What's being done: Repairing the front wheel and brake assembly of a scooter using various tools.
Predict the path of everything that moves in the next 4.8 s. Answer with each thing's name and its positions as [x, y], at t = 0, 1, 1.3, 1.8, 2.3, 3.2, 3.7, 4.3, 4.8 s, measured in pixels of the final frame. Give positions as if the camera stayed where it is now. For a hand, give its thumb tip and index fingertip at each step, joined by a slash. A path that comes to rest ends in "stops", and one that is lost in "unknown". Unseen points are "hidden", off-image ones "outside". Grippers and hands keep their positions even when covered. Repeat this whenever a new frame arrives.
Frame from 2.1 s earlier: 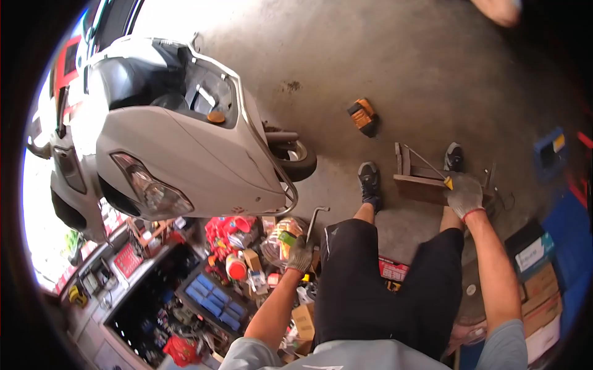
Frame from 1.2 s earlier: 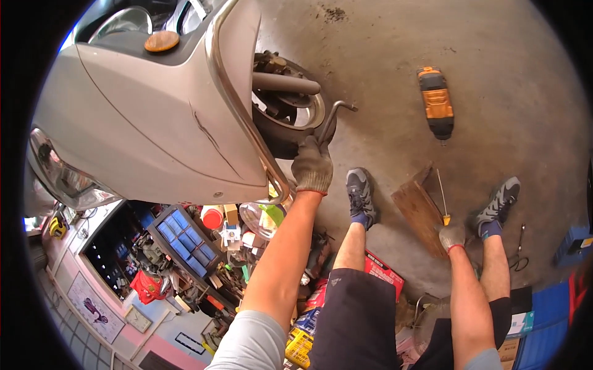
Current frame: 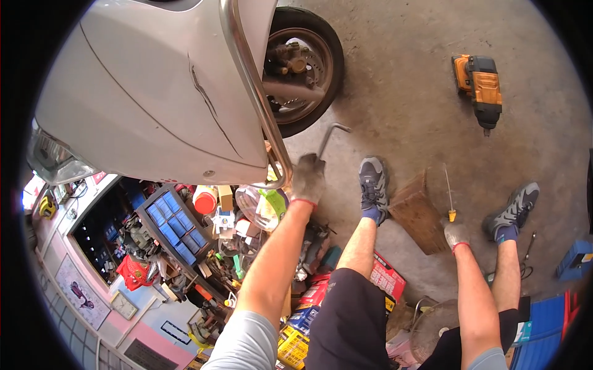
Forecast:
L-shaped metal socket wrench: [324, 143] [409, 196] [416, 208] [441, 248] [437, 191] hidden hidden [422, 137] [361, 180]
yellow-handled screwdriver: [450, 200] [456, 181] [469, 143] stops
small wooden stool: [422, 215] [409, 210] stops
left hand: [322, 160]/[318, 160] [401, 216]/[398, 212] [412, 229]/[407, 226] [338, 201]/[342, 196] [266, 146]/[263, 140] [240, 102]/[237, 102] [242, 98]/[239, 93] [254, 118]/[256, 114] [293, 167]/[293, 165]
right hand: [443, 221]/[450, 222] [461, 200]/[466, 192] [441, 187]/[440, 188] [440, 175]/[436, 176] [412, 135]/[414, 136] [423, 127]/[418, 118] [409, 119]/[407, 113] [388, 108]/[391, 104] [322, 146]/[324, 143]

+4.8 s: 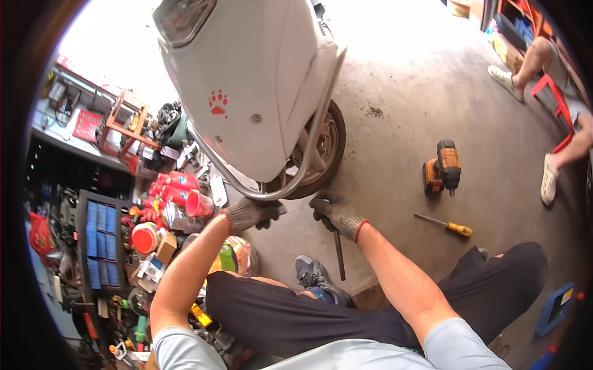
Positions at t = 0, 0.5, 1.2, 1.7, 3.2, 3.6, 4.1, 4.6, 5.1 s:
L-shaped metal socket wrench: [338, 248] [347, 257] [344, 259] [343, 258] [336, 193] [339, 193] [354, 186] [355, 188] [365, 185]
metal socket with hex bit: hidden [311, 220] [314, 220] [316, 218] [333, 145] [335, 145] [343, 145] hidden hidden
left hand: [280, 213]/[278, 216] [315, 221]/[310, 216] [317, 223]/[313, 214] [311, 220]/[313, 215] [327, 217]/[325, 212] [334, 218]/[335, 211] [359, 200]/[358, 205] [361, 203]/[359, 205] [367, 195]/[365, 201]
right hand: [314, 202]/[314, 206] [325, 213]/[324, 219] [319, 220]/[318, 224] [324, 213]/[321, 219] [345, 144]/[341, 151] [342, 143]/[337, 146] [345, 144]/[341, 147] [347, 143]/[344, 146] [357, 141]/[353, 144]

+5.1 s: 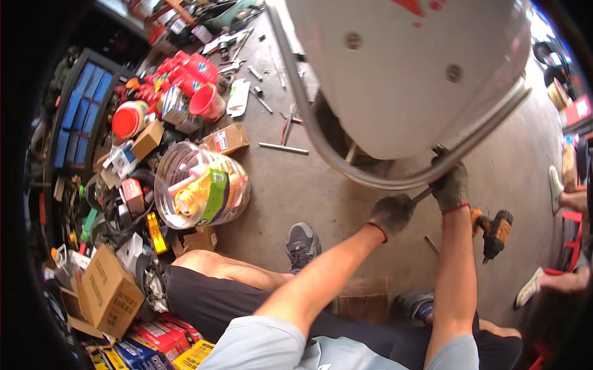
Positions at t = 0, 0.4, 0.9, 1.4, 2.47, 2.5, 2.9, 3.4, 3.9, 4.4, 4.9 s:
L-shaped metal socket wrench: [421, 196] [438, 201] [432, 199] [443, 200] [445, 192] [445, 192] [446, 192] [450, 196] [437, 196] [422, 197] [406, 197]
metal socket with hex bit: hidden hidden hidden hidden hidden hidden hidden hidden hidden [412, 131] [432, 138]
left hand: [414, 205]/[406, 207] [425, 207]/[423, 208] [426, 214]/[426, 216] [421, 211]/[420, 213] [420, 209]/[419, 207] [420, 209]/[419, 207] [424, 206]/[423, 202] [435, 205]/[431, 208] [417, 197]/[416, 192] [389, 194]/[381, 191] [404, 205]/[394, 199]
right hand: [444, 150]/[438, 149] [468, 146]/[457, 148] [466, 159]/[440, 133] [487, 169]/[471, 144] [448, 158]/[440, 141] [448, 160]/[441, 143] [444, 167]/[438, 152] [450, 174]/[445, 163] [405, 157]/[405, 154] [413, 136]/[408, 140] [437, 140]/[428, 145]

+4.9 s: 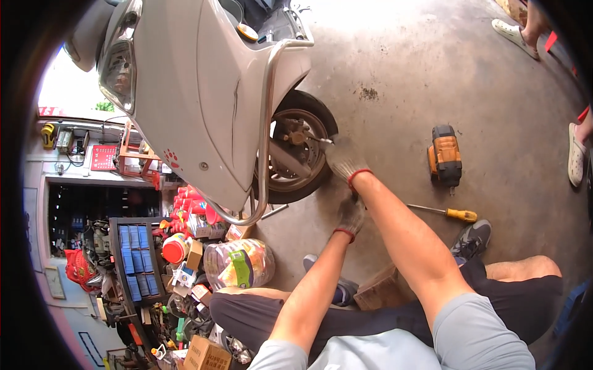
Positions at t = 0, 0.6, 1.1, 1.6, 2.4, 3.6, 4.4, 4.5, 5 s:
L-shaped metal socket wrench: [353, 191] [321, 199] [315, 201] [318, 199] [325, 192] [336, 197] [372, 153] [368, 145] [385, 196]
metal socket with hex bit: [322, 141] [308, 151] [303, 150] [295, 150] hidden hidden hidden hidden [300, 153]
left hand: [366, 195]/[360, 195] [330, 214]/[328, 224] [321, 217]/[319, 225] [324, 219]/[323, 219] [338, 196]/[343, 208] [343, 194]/[349, 197] [397, 168]/[394, 163] [394, 157]/[389, 154] [366, 189]/[364, 182]
right hand: [322, 141]/[330, 145] [307, 152]/[311, 162] [304, 151]/[306, 163] [296, 154]/[298, 157] [293, 151]/[296, 161] [291, 152]/[293, 160] [307, 163]/[310, 161] [307, 164]/[312, 158] [328, 163]/[335, 163]

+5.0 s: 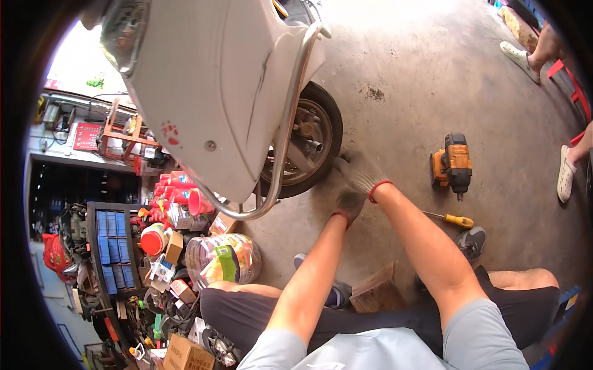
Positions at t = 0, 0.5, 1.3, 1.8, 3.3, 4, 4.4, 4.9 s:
L-shaped metal socket wrench: [384, 197] [389, 241] stops
scooter front wheel: [302, 141] [302, 141] [296, 152] [299, 155] [330, 160] [336, 158] [331, 151] [329, 152]
left hand: [364, 188]/[362, 181] [367, 214]/[368, 208] [252, 182]/[255, 185] [250, 180]/[253, 171] [332, 148]/[319, 119] [347, 172]/[345, 141] [360, 213]/[364, 198] [342, 212]/[341, 200]
right hand: [335, 158]/[339, 159] [437, 192]/[439, 189] [445, 152]/[453, 144] [443, 151]/[452, 144] [440, 152]/[446, 147] stops

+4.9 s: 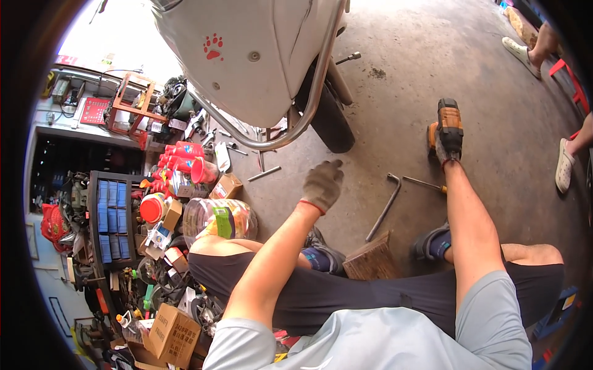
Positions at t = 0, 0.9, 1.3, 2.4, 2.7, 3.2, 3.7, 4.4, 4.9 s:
orange and black impact wrench: [448, 129] [449, 131] [450, 132] [443, 121] [372, 126] [352, 171] [366, 163] [370, 155] [371, 153]
scooter front wheel: [329, 116] [330, 114] [325, 111] [307, 110] stops
left hand: [339, 173]/[338, 162] [334, 105]/[297, 110] [344, 112]/[303, 106] [294, 164]/[290, 167] [334, 137]/[344, 136] [312, 136]/[325, 136] [329, 128]/[344, 127] [333, 123]/[348, 120] [336, 119]/[351, 115]
right hand: [435, 125]/[440, 124] [435, 128]/[440, 124] [437, 128]/[443, 123] [429, 122]/[436, 119] [392, 127]/[397, 119] [340, 188]/[344, 167] [361, 174]/[358, 167] [363, 156]/[363, 154] [361, 161]/[362, 157]

